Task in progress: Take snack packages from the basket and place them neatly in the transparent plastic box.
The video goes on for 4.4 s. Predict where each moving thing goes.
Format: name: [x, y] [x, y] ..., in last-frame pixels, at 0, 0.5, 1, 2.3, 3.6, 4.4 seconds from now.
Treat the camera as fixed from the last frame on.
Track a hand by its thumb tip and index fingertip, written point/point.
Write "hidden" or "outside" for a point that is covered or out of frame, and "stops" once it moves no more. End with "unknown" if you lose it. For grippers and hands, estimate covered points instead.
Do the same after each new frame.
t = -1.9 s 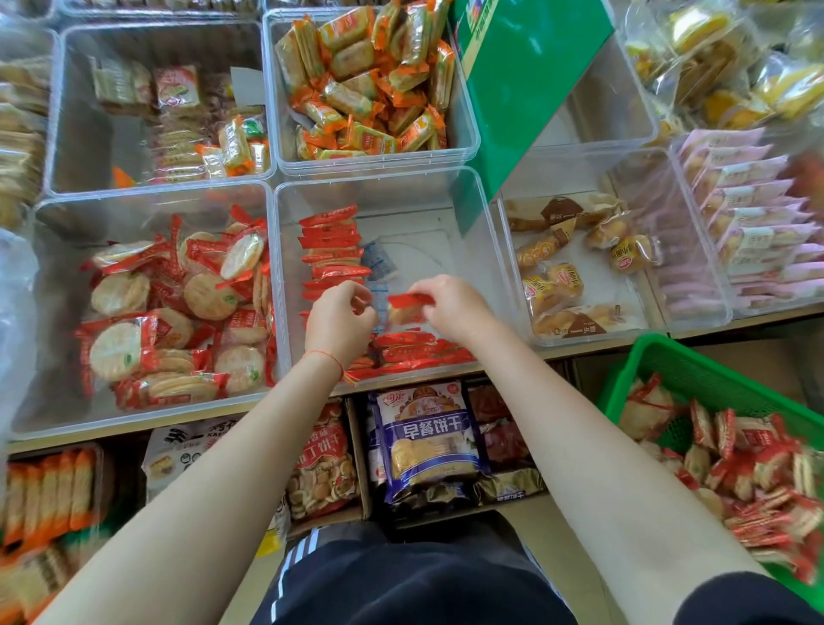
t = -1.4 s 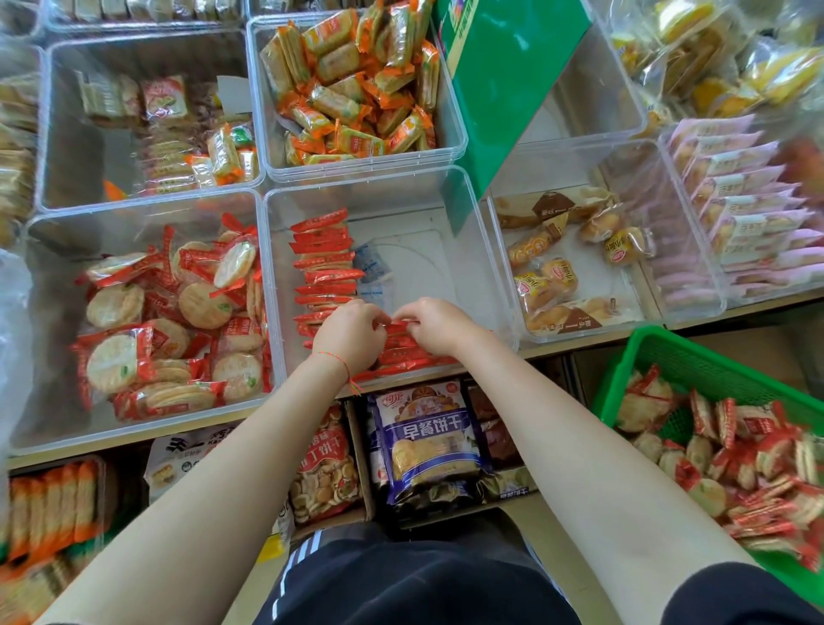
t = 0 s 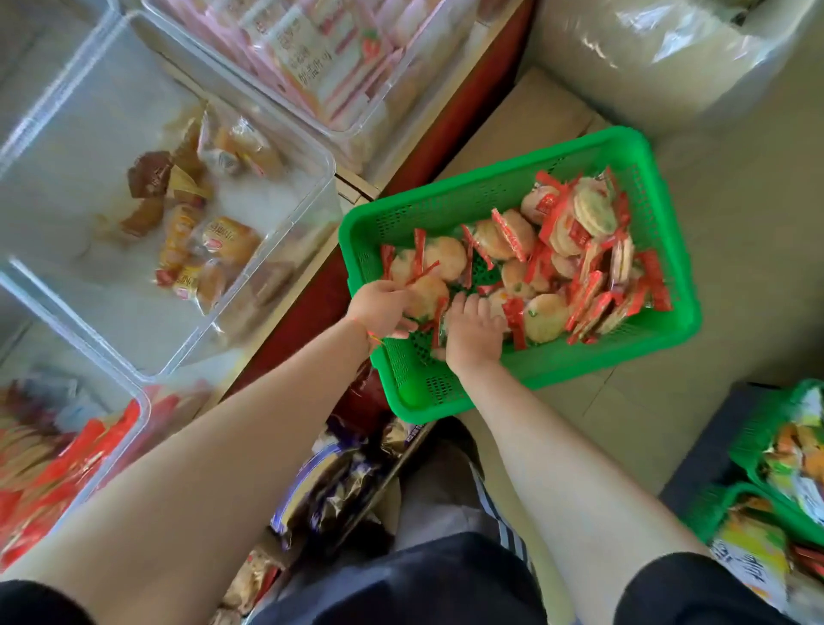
red-edged round cracker packet: [425, 296] [441, 294] [373, 309] outside outside outside
red-edged round cracker packet: hidden hidden [423, 315] outside [62, 442] [46, 430]
left hand: [411, 298]/[414, 301] [429, 268]/[430, 275] [377, 280]/[375, 285] outside outside outside
right hand: [451, 338]/[465, 291] [456, 269]/[445, 274] [418, 316]/[433, 299] outside [59, 436]/[62, 422] [87, 428]/[103, 423]

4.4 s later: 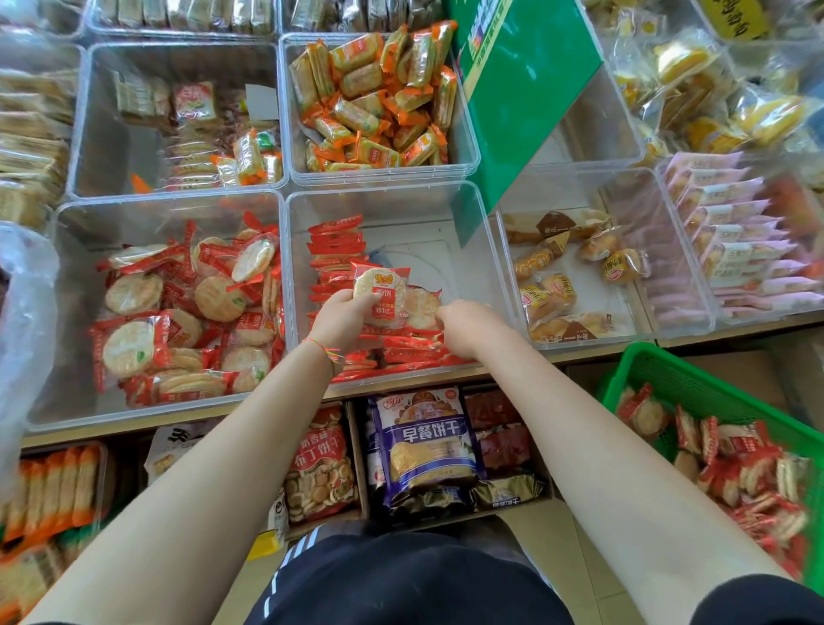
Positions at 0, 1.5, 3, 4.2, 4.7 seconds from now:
red-edged round cracker packet: [380, 295] [440, 290] [409, 345] hidden hidden
red-edged round cracker packet: [421, 308] [467, 280] [442, 332] hidden hidden
left hand: [377, 293]/[377, 298] [443, 313]/[427, 275] [408, 329]/[405, 330] [421, 299]/[424, 305] [675, 370]/[669, 380]
right hand: [456, 332]/[445, 332] [469, 288]/[479, 279] [458, 325]/[432, 318] [458, 293]/[438, 293] [671, 368]/[651, 370]

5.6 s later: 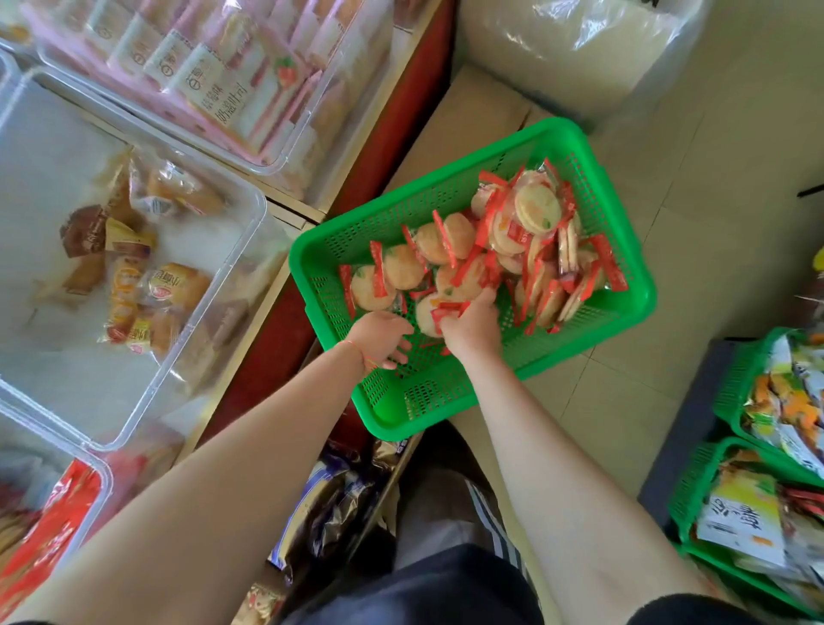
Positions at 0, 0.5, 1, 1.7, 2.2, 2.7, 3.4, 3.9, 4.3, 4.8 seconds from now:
red-edged round cracker packet: [436, 314] [376, 324] [357, 310] [231, 445] outside outside outside outside hidden hidden
red-edged round cracker packet: [466, 313] [427, 320] [412, 320] [321, 417] outside outside outside outside hidden hidden
left hand: [410, 328]/[410, 330] [385, 315]/[378, 314] [359, 297]/[363, 301] [284, 416]/[278, 374] outside outside [40, 509]/[62, 482] [27, 506]/[60, 476] outside/[25, 479] [237, 362]/[254, 366]
right hand: [446, 317]/[481, 292] [440, 302]/[453, 305] [407, 314]/[411, 325] [348, 358]/[350, 347] [11, 431]/[31, 410] outside [11, 471]/[9, 474] [66, 468]/[80, 464] outside [306, 335]/[298, 337]

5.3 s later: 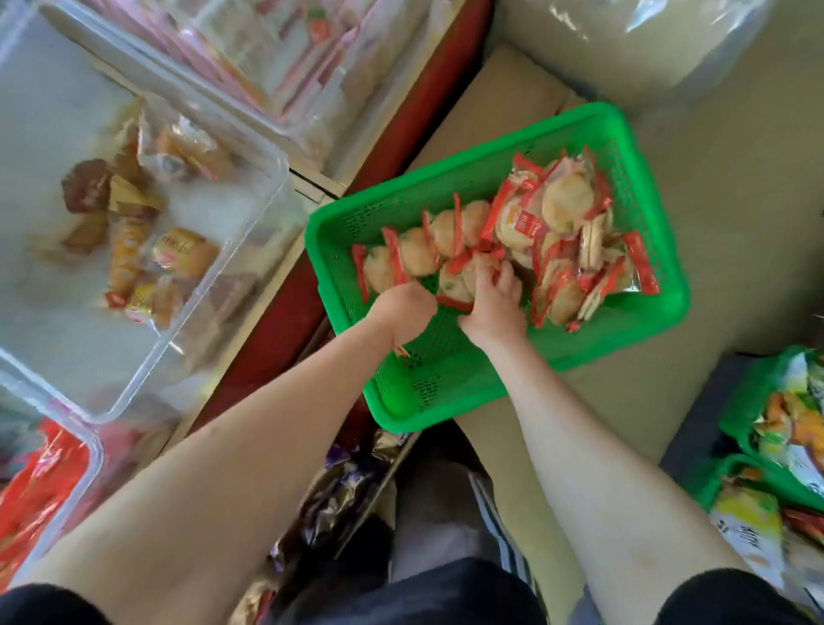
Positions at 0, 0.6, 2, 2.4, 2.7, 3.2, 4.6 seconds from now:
red-edged round cracker packet: [458, 281] [449, 282] outside outside outside [28, 433] hidden
red-edged round cracker packet: [484, 273] [469, 304] [112, 418] outside outside outside hidden
left hand: [427, 299]/[427, 306] [444, 285]/[425, 287] outside outside outside outside outside
right hand: [463, 318]/[481, 259] [439, 298]/[452, 278] [49, 411]/[67, 397] outside outside outside outside

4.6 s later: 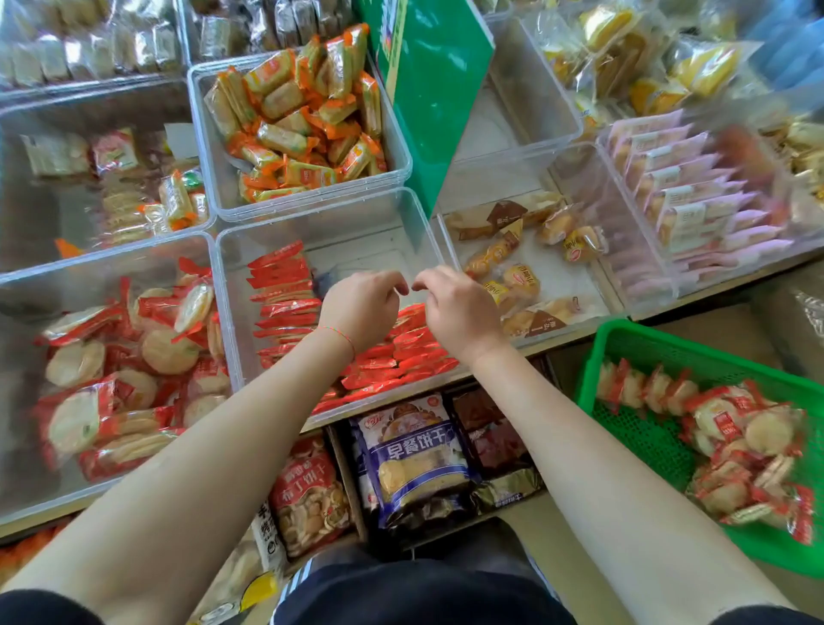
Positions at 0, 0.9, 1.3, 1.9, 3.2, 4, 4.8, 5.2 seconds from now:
red-edged round cracker packet: hidden [733, 476] [724, 474] [654, 429] [356, 322] [360, 280] [378, 320] [377, 320]
red-edged round cracker packet: hidden hidden hidden [694, 422] [382, 294] [397, 299] [405, 331] [400, 325]
left hand: [385, 288]/[402, 284] [673, 455]/[657, 460] [676, 457]/[661, 462] [667, 419]/[647, 423] [357, 290]/[367, 295] [346, 280]/[355, 269] [386, 334]/[372, 313] [384, 328]/[368, 313]
right hand: [437, 289]/[416, 281] [701, 480]/[757, 477] [697, 479]/[735, 469] [678, 421]/[694, 401] [382, 295]/[398, 287] [418, 289]/[391, 277] [412, 312]/[394, 304] [409, 309]/[392, 299]

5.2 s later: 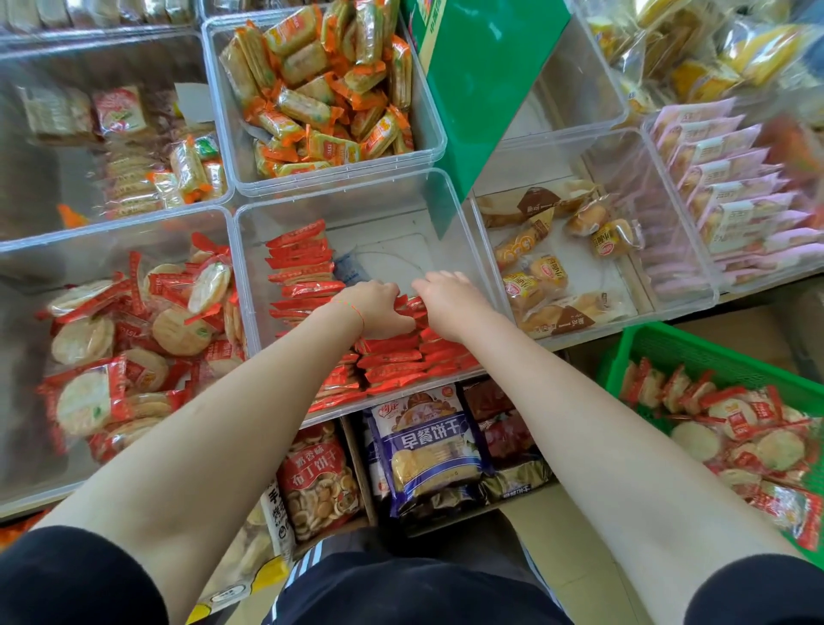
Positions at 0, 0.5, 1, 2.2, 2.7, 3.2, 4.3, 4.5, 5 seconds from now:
red-edged round cracker packet: [630, 378] [630, 378] [630, 378] [631, 356] [386, 266] [388, 262] [393, 302] [395, 299] hidden
red-edged round cracker packet: [652, 389] [652, 389] [650, 382] [613, 406] [461, 321] [448, 244] [417, 302] [417, 301] hidden
left hand: [410, 319]/[391, 301] [564, 316]/[548, 323] [623, 384]/[630, 364] [663, 357]/[624, 335] [386, 253]/[375, 255] [377, 265]/[376, 250] [410, 331]/[397, 293] [411, 327]/[394, 293] [524, 265]/[523, 263]
right hand: [437, 300]/[418, 288] [584, 323]/[583, 308] [641, 411]/[646, 367] [690, 321]/[623, 338] [476, 304]/[478, 293] [447, 254]/[473, 191] [418, 304]/[410, 287] [423, 298]/[410, 282] [554, 290]/[544, 275]

